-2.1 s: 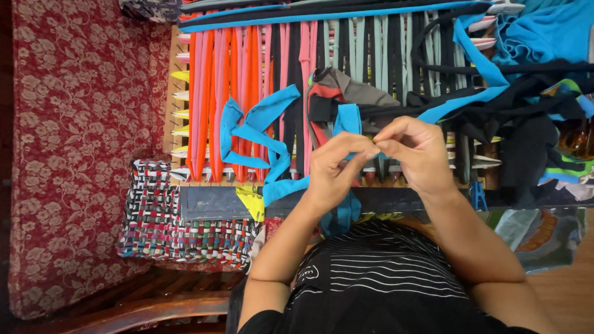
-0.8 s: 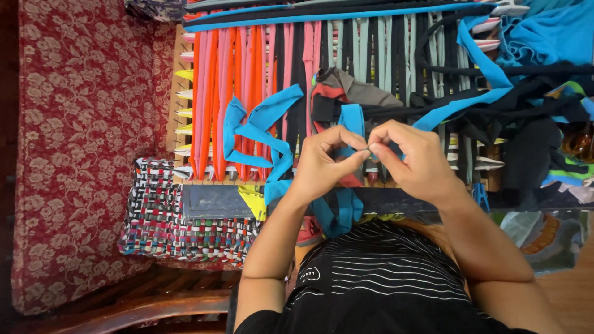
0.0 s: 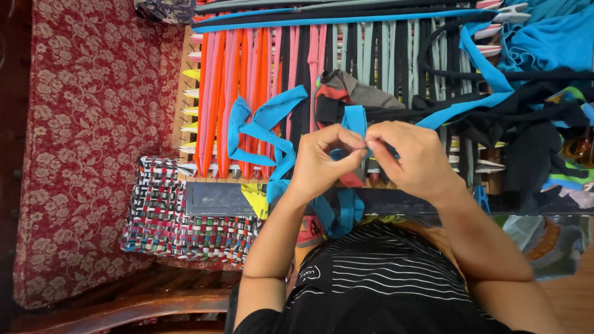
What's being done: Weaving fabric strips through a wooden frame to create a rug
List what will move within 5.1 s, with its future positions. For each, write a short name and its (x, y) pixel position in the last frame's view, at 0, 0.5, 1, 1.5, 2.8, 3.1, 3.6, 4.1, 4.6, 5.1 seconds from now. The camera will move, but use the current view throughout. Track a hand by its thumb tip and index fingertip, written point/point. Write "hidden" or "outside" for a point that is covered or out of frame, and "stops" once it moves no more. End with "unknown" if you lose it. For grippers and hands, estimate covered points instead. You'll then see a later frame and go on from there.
long blue fabric strip: (367, 148) (361, 140) (361, 134) (356, 141) (360, 135) (356, 144) (374, 146) (366, 138) (367, 142) (364, 143)
left hand: (363, 153)/(361, 147) (361, 145)/(355, 139) (358, 131)/(360, 126) (356, 134)/(359, 135) (357, 133)/(359, 136) (359, 136)/(360, 141) (370, 149)/(369, 144) (365, 137)/(364, 137) (361, 141)/(364, 147) (358, 142)/(358, 143)
right hand: (368, 139)/(365, 141) (367, 137)/(364, 142) (367, 124)/(362, 129) (369, 126)/(365, 132) (366, 127)/(360, 128) (365, 134)/(370, 134) (376, 135)/(382, 140) (375, 124)/(373, 128) (369, 138)/(373, 143) (368, 137)/(371, 142)

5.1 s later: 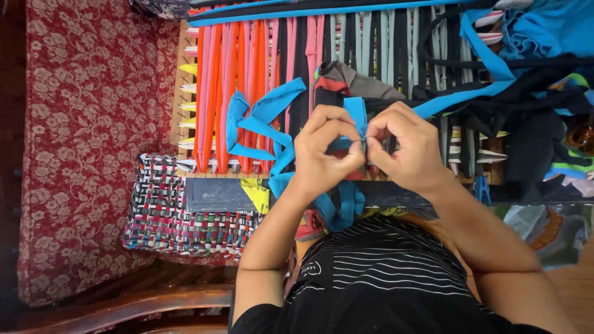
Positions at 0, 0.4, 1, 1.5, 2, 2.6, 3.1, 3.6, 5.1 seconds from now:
long blue fabric strip: (363, 139) (364, 137) (362, 140) (379, 141) (373, 193) (368, 167) (385, 163) (390, 206) (381, 121)
left hand: (356, 138)/(357, 138) (362, 142)/(362, 141) (349, 129)/(353, 133) (370, 140)/(367, 139) (377, 201)/(358, 193) (371, 199)/(381, 131) (380, 174)/(379, 171) (376, 209)/(372, 209) (377, 124)/(373, 117)
right hand: (367, 133)/(370, 138) (368, 129)/(370, 134) (367, 133)/(370, 140) (391, 130)/(363, 119) (377, 196)/(380, 191) (384, 169)/(380, 162) (391, 180)/(386, 152) (396, 207)/(418, 209) unknown

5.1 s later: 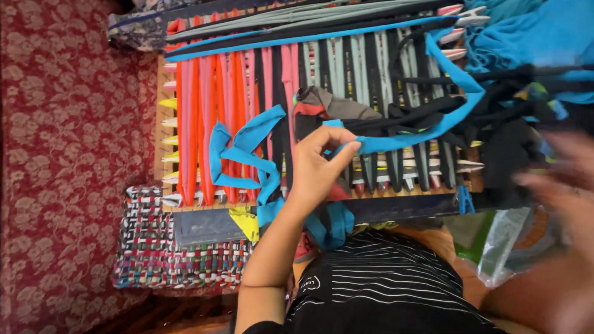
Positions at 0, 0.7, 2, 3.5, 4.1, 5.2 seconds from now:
long blue fabric strip: (362, 145) (368, 151) (348, 151) (357, 139) (352, 136) (342, 129)
scissors with amber handles: hidden (394, 116) (380, 171) (392, 125) (394, 142) (420, 131)
left hand: (359, 148)/(354, 141) (368, 156)/(369, 150) (349, 143)/(343, 134) (357, 166)/(365, 132) (349, 140)/(341, 125) (338, 137)/(328, 120)

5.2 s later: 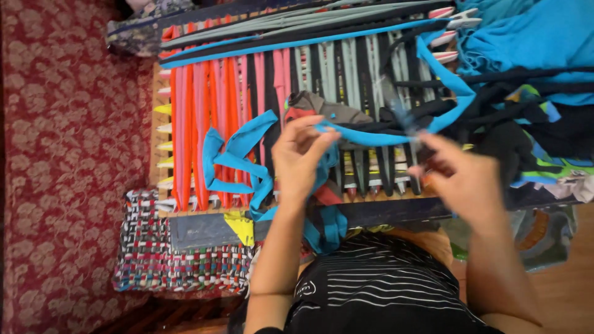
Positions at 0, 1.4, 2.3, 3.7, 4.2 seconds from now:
long blue fabric strip: (332, 130) (293, 129) (292, 117) (338, 124) (322, 137)
black fabric strip with green print: (427, 113) (406, 132) (372, 136) (372, 142) (372, 137)
scissors with amber handles: (410, 130) (564, 84) stops
left hand: (328, 138)/(318, 121) (374, 129)/(375, 123) (283, 96)/(278, 100) (336, 134)/(332, 123) (315, 147)/(319, 131)
right hand: (416, 173)/(426, 130) (394, 186)/(389, 161) (375, 216)/(347, 208) (337, 70)/(337, 71) (458, 13)/(459, 7)

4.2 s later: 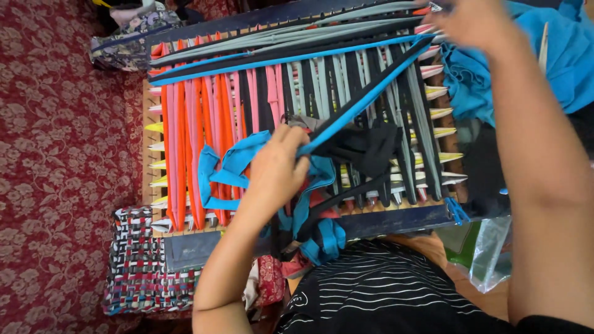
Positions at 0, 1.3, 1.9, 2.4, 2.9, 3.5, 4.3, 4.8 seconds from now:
long blue fabric strip: (308, 148) (125, 91) (162, 123) (105, 116) (165, 117) (161, 104) (197, 122) (152, 80)
black fabric strip with green print: (357, 148) (235, 148) (268, 176) (269, 183) (268, 180) (274, 182) (278, 180) (250, 157)
grey and red fabric scrap: (304, 125) (304, 125) (324, 175) (318, 170) stops
left hand: (301, 159)/(305, 143) (124, 96)/(131, 84) (162, 130)/(154, 124) (106, 118)/(114, 102) (164, 114)/(158, 96) (172, 100)/(172, 96) (191, 126)/(194, 124) (149, 87)/(142, 91)
right hand: (433, 22)/(434, 15) (281, 175)/(250, 144) (373, 201)/(357, 190) (344, 69)/(339, 60) (262, 80)/(265, 83) (257, 78)/(257, 80) (206, 69)/(215, 73) (232, 149)/(235, 144)

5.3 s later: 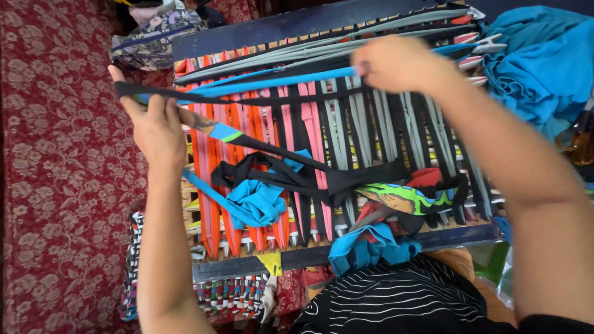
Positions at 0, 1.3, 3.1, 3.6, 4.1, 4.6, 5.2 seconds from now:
long blue fabric strip: (190, 94) (174, 109) (188, 152) (190, 159) (193, 171) (203, 102) (209, 116)
black fabric strip with green print: (311, 169) (304, 175) (286, 172) (262, 190) (232, 222) (243, 210) (245, 202)
left hand: (170, 102)/(169, 106) (173, 118)/(173, 114) (192, 164)/(179, 152) (162, 212)/(42, 228) (200, 204)/(188, 180) (197, 119)/(194, 95) (197, 123)/(197, 119)
right hand: (372, 71)/(368, 72) (326, 82)/(328, 76) unknown

